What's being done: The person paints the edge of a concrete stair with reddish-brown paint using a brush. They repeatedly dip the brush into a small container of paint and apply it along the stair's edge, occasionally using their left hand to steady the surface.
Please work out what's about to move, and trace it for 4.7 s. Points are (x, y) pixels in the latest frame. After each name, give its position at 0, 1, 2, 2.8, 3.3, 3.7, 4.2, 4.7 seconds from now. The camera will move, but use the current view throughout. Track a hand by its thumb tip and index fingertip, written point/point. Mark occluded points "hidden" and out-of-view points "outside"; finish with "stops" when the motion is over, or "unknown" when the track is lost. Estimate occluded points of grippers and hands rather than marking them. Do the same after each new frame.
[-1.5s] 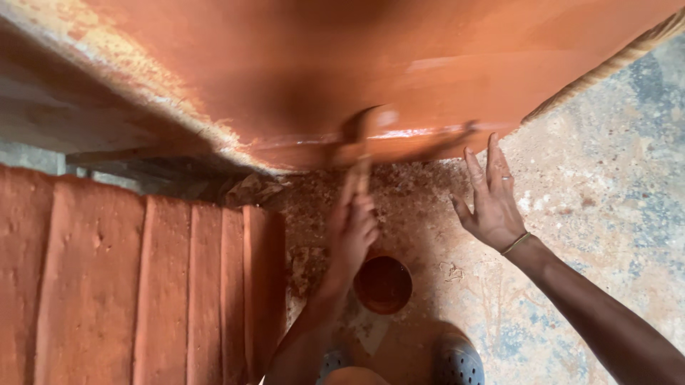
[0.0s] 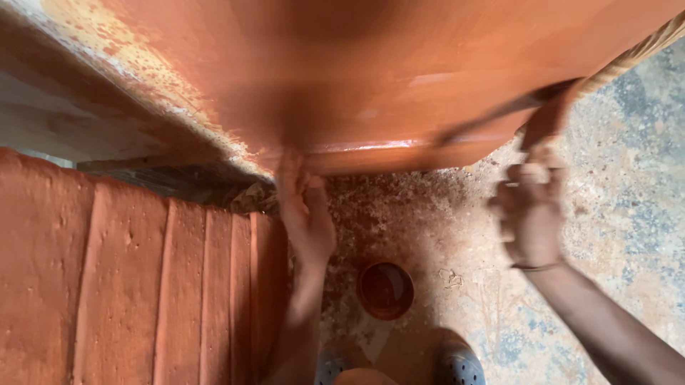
wide wooden-handled paintbrush: (541, 144) (457, 133) (624, 103) (324, 122) (307, 176) (420, 83) (369, 174) (558, 79)
left hand: (314, 181)/(292, 146) (233, 174)/(237, 144) (216, 162)/(211, 115) (207, 151)/(219, 114) (183, 161)/(181, 111) (109, 62)/outside (368, 43)/outside (464, 90)/outside
right hand: (525, 165)/(536, 150) (430, 168)/(430, 177) (575, 182)/(628, 123) (353, 178)/(332, 133) (339, 223)/(323, 202) (456, 173)/(444, 122) (393, 222)/(382, 200) (554, 193)/(567, 123)

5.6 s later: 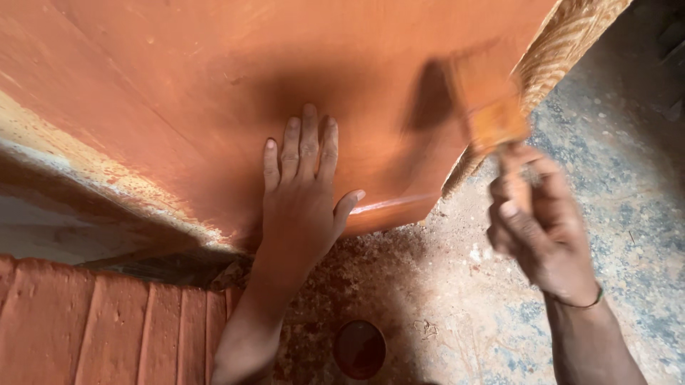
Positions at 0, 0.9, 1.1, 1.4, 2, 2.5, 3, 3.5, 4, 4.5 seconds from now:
wide wooden-handled paintbrush: (498, 128) (494, 147) (522, 118) (421, 205) (463, 157) (396, 242) (356, 239) (446, 220) (466, 213) (487, 205)
left hand: (362, 191)/(327, 121) (366, 194)/(333, 122) (365, 193)/(332, 122) (365, 193)/(334, 121) (365, 200)/(335, 125) (360, 208)/(333, 137) (360, 206)/(322, 136) (381, 230)/(365, 169) (392, 238)/(381, 181) (387, 232)/(365, 195)
right hand: (505, 207)/(512, 161) (506, 215)/(506, 173) (506, 204)/(525, 155) (425, 244)/(430, 212) (458, 230)/(470, 188) (403, 265)/(403, 245) (370, 250)/(357, 260) (447, 245)/(447, 231) (366, 263)/(363, 256) (472, 230)/(480, 216)

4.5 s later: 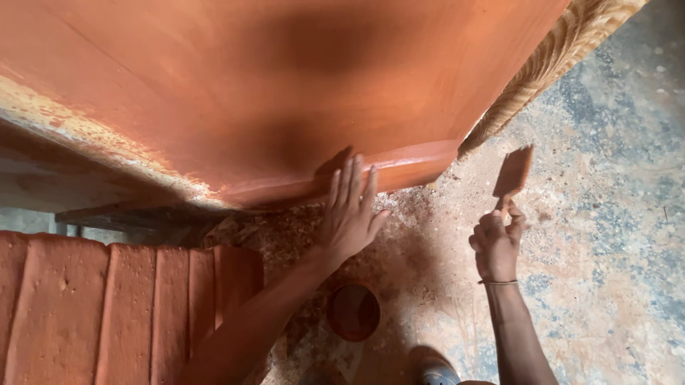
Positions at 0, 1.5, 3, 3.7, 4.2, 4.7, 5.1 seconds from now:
wide wooden-handled paintbrush: (508, 187) (445, 202) (382, 220) (384, 212) (451, 175) (449, 182) (431, 178)
left hand: (390, 210)/(369, 167) (330, 215)/(311, 188) (328, 218)/(315, 188) (328, 215)/(317, 186) stops
right hand: (488, 214)/(499, 199) (443, 234)/(448, 215) (385, 237)/(386, 240) (387, 243)/(387, 236) (451, 214)/(459, 188) (461, 229)/(460, 201) (435, 225)/(438, 191)

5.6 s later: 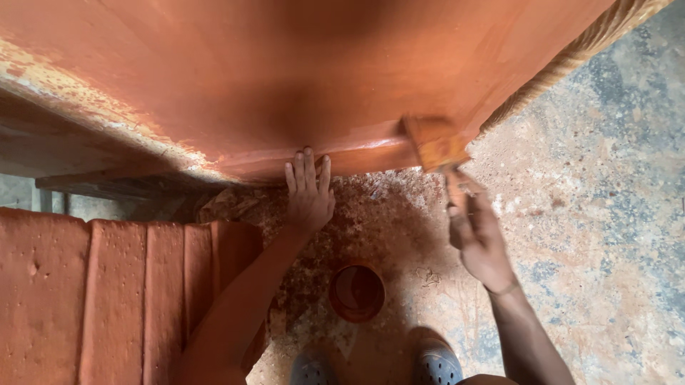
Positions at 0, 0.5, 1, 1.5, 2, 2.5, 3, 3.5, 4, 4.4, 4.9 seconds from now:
wide wooden-handled paintbrush: (442, 155) (400, 185) (428, 144) (370, 196) (398, 148) (365, 193) (493, 175) (423, 175) (413, 183) (465, 179) (387, 192)
right hand: (455, 213)/(455, 178) (406, 221)/(405, 200) (437, 216)/(442, 178) (387, 228)/(380, 228) (400, 214)/(401, 178) (390, 231)/(381, 213) (488, 198)/(484, 178) (421, 215)/(422, 201) (414, 215)/(406, 217) (460, 205)/(465, 188) (396, 223)/(391, 209)

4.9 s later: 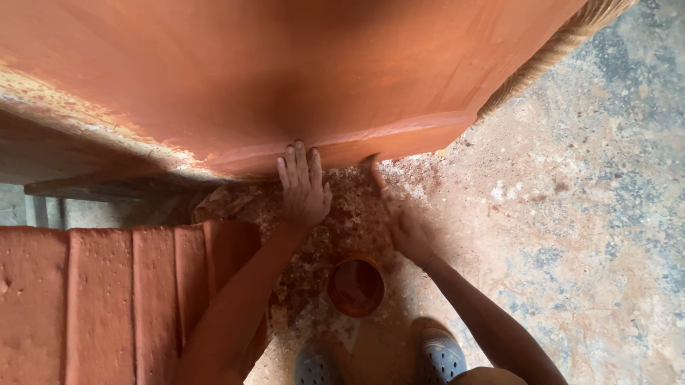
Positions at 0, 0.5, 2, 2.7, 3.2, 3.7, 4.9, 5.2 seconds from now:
wide wooden-handled paintbrush: (380, 187) (481, 178) (420, 168) (357, 187) (394, 182) (367, 174) (339, 167) (242, 197)
left hand: (327, 183)/(311, 150) (327, 181)/(312, 149) (326, 182)/(310, 151) (332, 183)/(308, 150) (403, 221)/(403, 212) (367, 208)/(363, 194) (340, 198)/(345, 184) (265, 222)/(266, 212)
right hand: (390, 218)/(384, 204) (469, 200)/(483, 183) (422, 213)/(425, 189) (376, 228)/(373, 213) (402, 224)/(397, 209) (415, 199)/(421, 164) (398, 197)/(394, 147) (399, 201)/(387, 152)

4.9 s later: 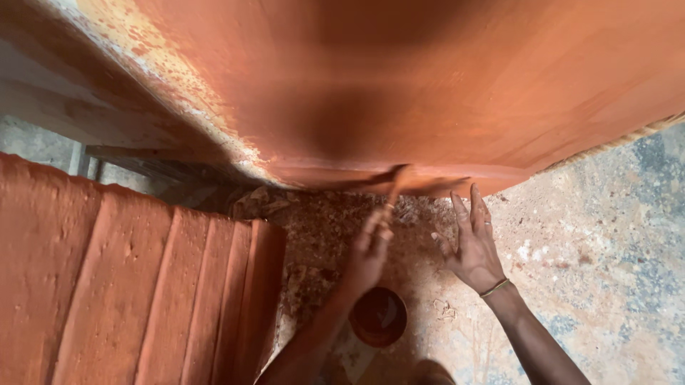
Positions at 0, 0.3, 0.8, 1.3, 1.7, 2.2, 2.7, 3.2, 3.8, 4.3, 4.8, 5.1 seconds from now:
wide wooden-handled paintbrush: (392, 198) (285, 203) (362, 210) (291, 213) (415, 219) (293, 205) (367, 198) (287, 205) (357, 200) (343, 199) (414, 198) (278, 209)
left hand: (387, 229)/(392, 215) (302, 233)/(303, 223) (359, 242)/(353, 220) (310, 228)/(309, 229) (399, 251)/(405, 232) (315, 230)/(301, 209) (365, 240)/(358, 214) (310, 230)/(299, 211) (352, 236)/(348, 215) (365, 227)/(359, 209) (410, 226)/(415, 209) (299, 233)/(293, 214)
right hand: (441, 239)/(453, 192) (443, 244)/(447, 195) (407, 243)/(403, 209) (438, 240)/(437, 212) (458, 245)/(454, 221) (465, 237)/(460, 208) (467, 232)/(472, 197) (473, 221)/(473, 200) (466, 220)/(466, 187) (465, 220)/(457, 189) (464, 217)/(472, 217) (466, 217)/(473, 221)

